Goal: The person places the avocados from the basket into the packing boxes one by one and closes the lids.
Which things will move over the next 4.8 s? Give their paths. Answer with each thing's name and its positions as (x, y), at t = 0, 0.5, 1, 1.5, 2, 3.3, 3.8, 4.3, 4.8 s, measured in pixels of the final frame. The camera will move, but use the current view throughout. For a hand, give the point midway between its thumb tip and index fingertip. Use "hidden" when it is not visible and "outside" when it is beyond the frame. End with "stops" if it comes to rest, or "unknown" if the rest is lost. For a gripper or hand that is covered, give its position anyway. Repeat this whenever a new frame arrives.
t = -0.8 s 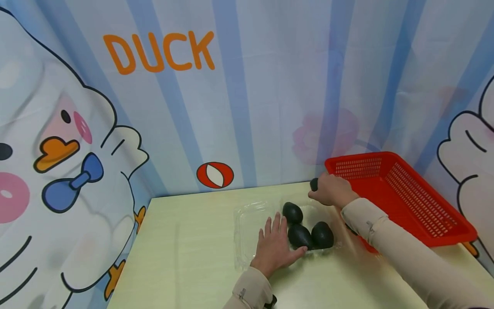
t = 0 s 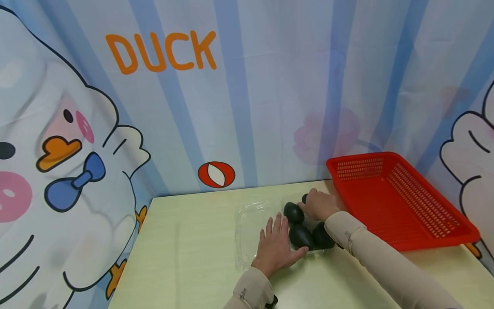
dark green avocado: (310, 201) (311, 206) (312, 210) (300, 251) stops
clear plastic clamshell box: (297, 228) (297, 228) (297, 228) (297, 228) (295, 229) (283, 236) (282, 237) (283, 242) (283, 241)
right hand: (302, 197) (303, 199) (303, 197) (292, 187) (296, 193) (313, 233) (313, 235) (316, 234) (313, 241)

